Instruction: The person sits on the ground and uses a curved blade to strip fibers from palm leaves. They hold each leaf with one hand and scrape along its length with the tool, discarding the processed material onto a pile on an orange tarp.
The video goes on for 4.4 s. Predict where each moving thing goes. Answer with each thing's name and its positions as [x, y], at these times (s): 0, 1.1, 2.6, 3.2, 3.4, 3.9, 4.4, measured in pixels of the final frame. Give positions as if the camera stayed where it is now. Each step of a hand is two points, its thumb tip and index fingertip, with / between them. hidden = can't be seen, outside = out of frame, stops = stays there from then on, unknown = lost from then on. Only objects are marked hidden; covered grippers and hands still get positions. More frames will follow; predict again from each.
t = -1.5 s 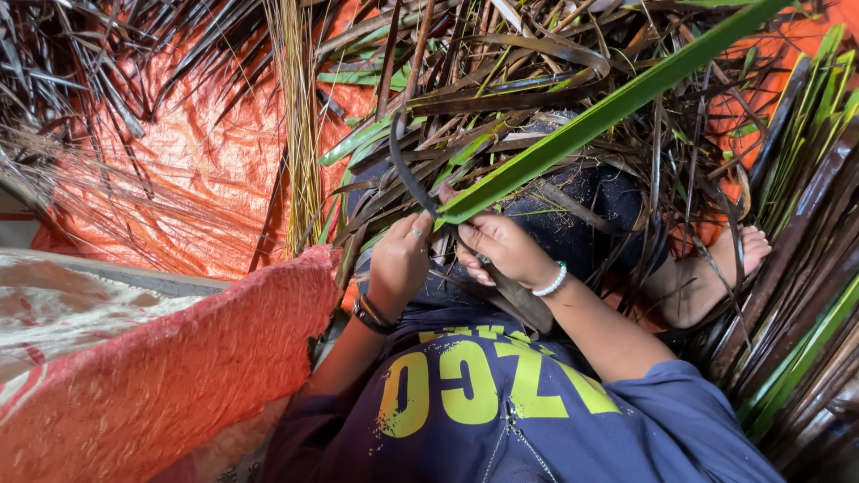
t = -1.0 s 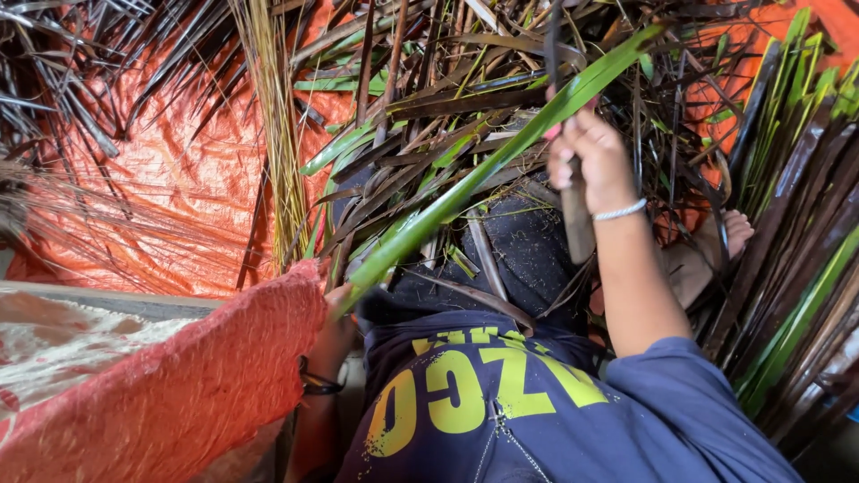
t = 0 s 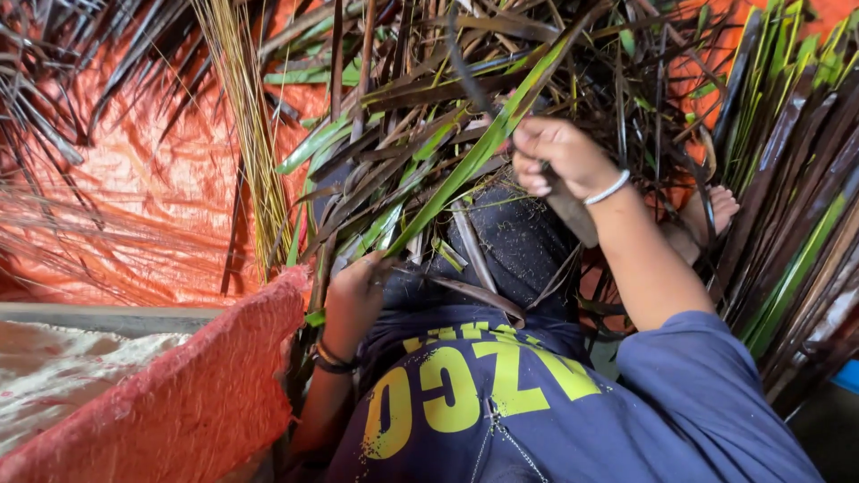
curved knife with wooden handle: [510, 134] [477, 192] [491, 179] [457, 238] [451, 244] [447, 243] [443, 242]
palm leaf with thin midrib: [483, 148] [426, 131] [541, 134] [532, 146] [535, 144] [581, 139] [561, 123]
green leaf strip: hidden [390, 159] [378, 178] stops
left hand: [384, 270]/[392, 260] [400, 232]/[396, 228] [424, 248]/[422, 223] [439, 252]/[440, 233] [440, 251]/[439, 240] [426, 243]/[429, 226] [415, 238]/[422, 214]
right hand: [519, 131]/[523, 152] [484, 189]/[477, 196] [497, 182]/[495, 199] [468, 243]/[446, 242] [459, 249]/[441, 252] [459, 248]/[449, 257] [450, 244]/[429, 235]

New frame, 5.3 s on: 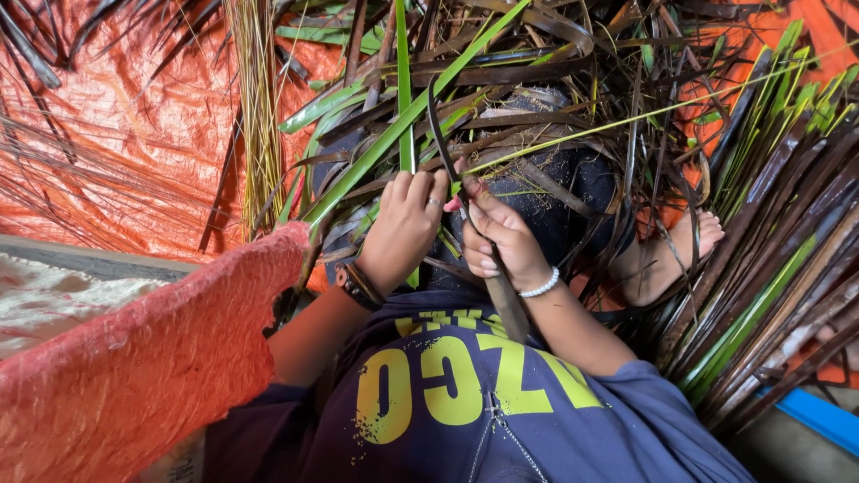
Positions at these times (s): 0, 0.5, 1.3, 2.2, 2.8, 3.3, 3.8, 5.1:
curved knife with wooden handle: [466, 208] [461, 211] [448, 206] [462, 193] [569, 124] [490, 193] [531, 162] [642, 128]
palm leaf with thin midrib: [624, 122] [588, 125] [572, 112] [537, 114] [511, 139] [538, 115] [531, 147] [590, 134]
left hand: [431, 202]/[444, 175] [420, 198]/[437, 172] [403, 227]/[421, 202] [409, 235]/[428, 217] [316, 281]/[336, 261] [455, 217]/[453, 186] [397, 243]/[414, 232] [381, 235]/[377, 229]
right hand: [476, 208]/[455, 193] [467, 208]/[446, 180] [464, 213]/[442, 204] [482, 200]/[478, 216] [571, 136]/[561, 127] [507, 203]/[487, 194] [539, 167]/[531, 178] [651, 117]/[651, 87]

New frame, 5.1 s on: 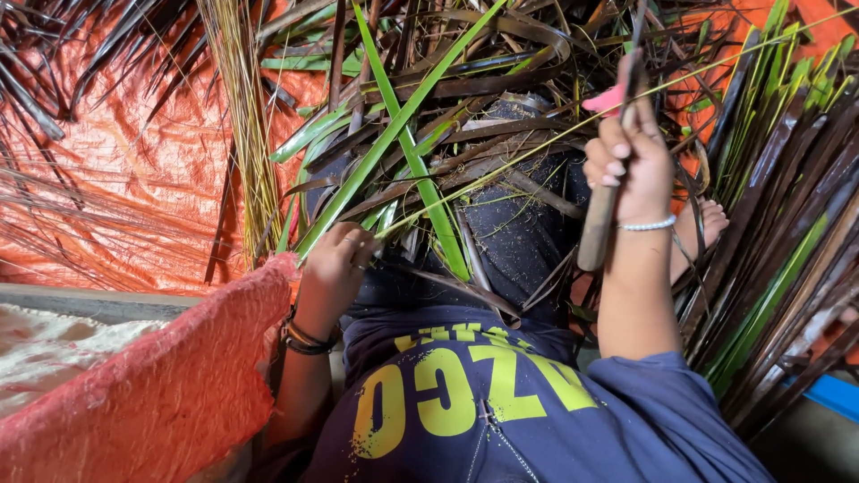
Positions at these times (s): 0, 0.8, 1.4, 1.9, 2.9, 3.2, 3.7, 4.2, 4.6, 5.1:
curved knife with wooden handle: [621, 121] [465, 204] [447, 222] [453, 223] [479, 199] [506, 175] [531, 153] [584, 132] [761, 94] [467, 211]
palm leaf with thin midrib: [570, 131] [504, 119] [495, 123] [515, 125] [505, 119] [515, 138] [492, 169] [481, 180] [530, 178] [512, 126]
left hand: [377, 249]/[372, 244] [420, 223]/[423, 209] [408, 231]/[425, 215] [383, 259]/[406, 240] [415, 276]/[421, 259] [393, 267]/[408, 259] [334, 308]/[349, 294] [318, 325]/[329, 322] [317, 325]/[330, 311] [444, 244]/[442, 217]
right hand: [629, 109]/[626, 80] [473, 206]/[444, 185] [456, 226]/[434, 212] [471, 217]/[448, 215] [488, 202]/[464, 185] [511, 182]/[489, 159] [536, 159]/[514, 134] [584, 127]/[573, 86] [797, 31]/[775, 65] [473, 207]/[458, 214]

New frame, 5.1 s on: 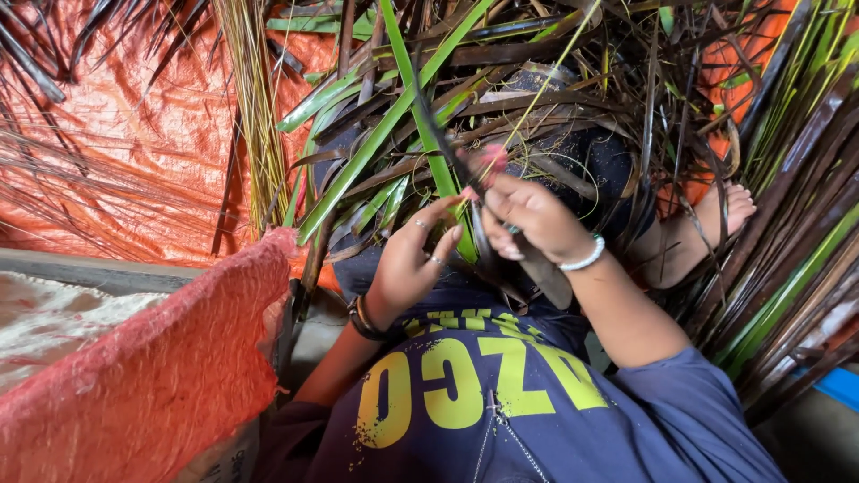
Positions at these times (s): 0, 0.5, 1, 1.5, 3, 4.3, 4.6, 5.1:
curved knife with wooden handle: [481, 195] [521, 202] [526, 172] [515, 169] [487, 207] [511, 192] [514, 179] [536, 169]
palm leaf with thin midrib: [534, 102] [559, 118] [544, 126] [523, 134] [536, 127] [531, 142] [521, 145] [523, 148]
left hand: [455, 227]/[454, 199] [411, 238]/[423, 220] [440, 249]/[453, 239] [408, 256]/[421, 266] [441, 241]/[449, 233] [424, 260]/[428, 278] [414, 268]/[422, 285] [402, 273]/[410, 289]
right hand: [488, 191]/[471, 198] [515, 184]/[512, 200] [535, 169]/[502, 157] [525, 181]/[516, 190] [504, 215]/[472, 199] [522, 202]/[490, 184] [529, 188]/[492, 167] [552, 175]/[519, 151]

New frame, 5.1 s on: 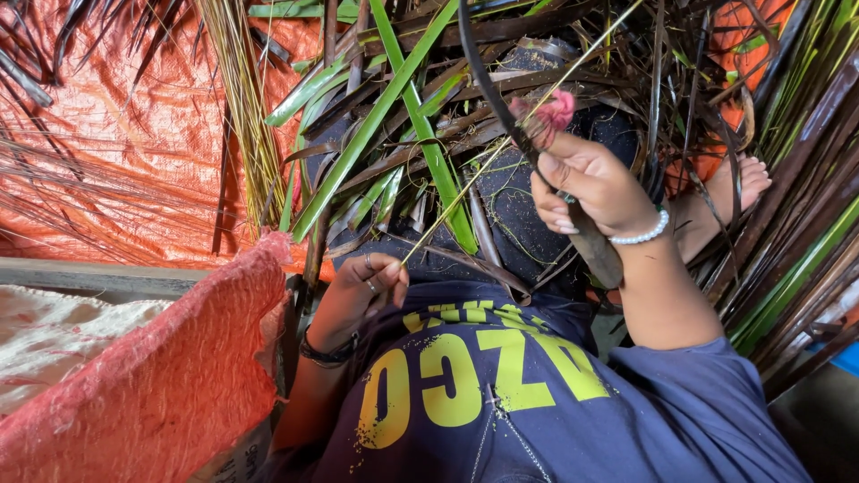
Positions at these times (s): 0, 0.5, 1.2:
curved knife with wooden handle: [530, 150] [776, 135] [524, 150]
palm leaf with thin midrib: [517, 129] [517, 133] [438, 194]
left hand: [398, 263]/[408, 278] [257, 262]/[269, 266] [323, 265]/[347, 248]
right hand: [546, 156]/[511, 132] [823, 84]/[793, 97] [534, 173]/[502, 150]

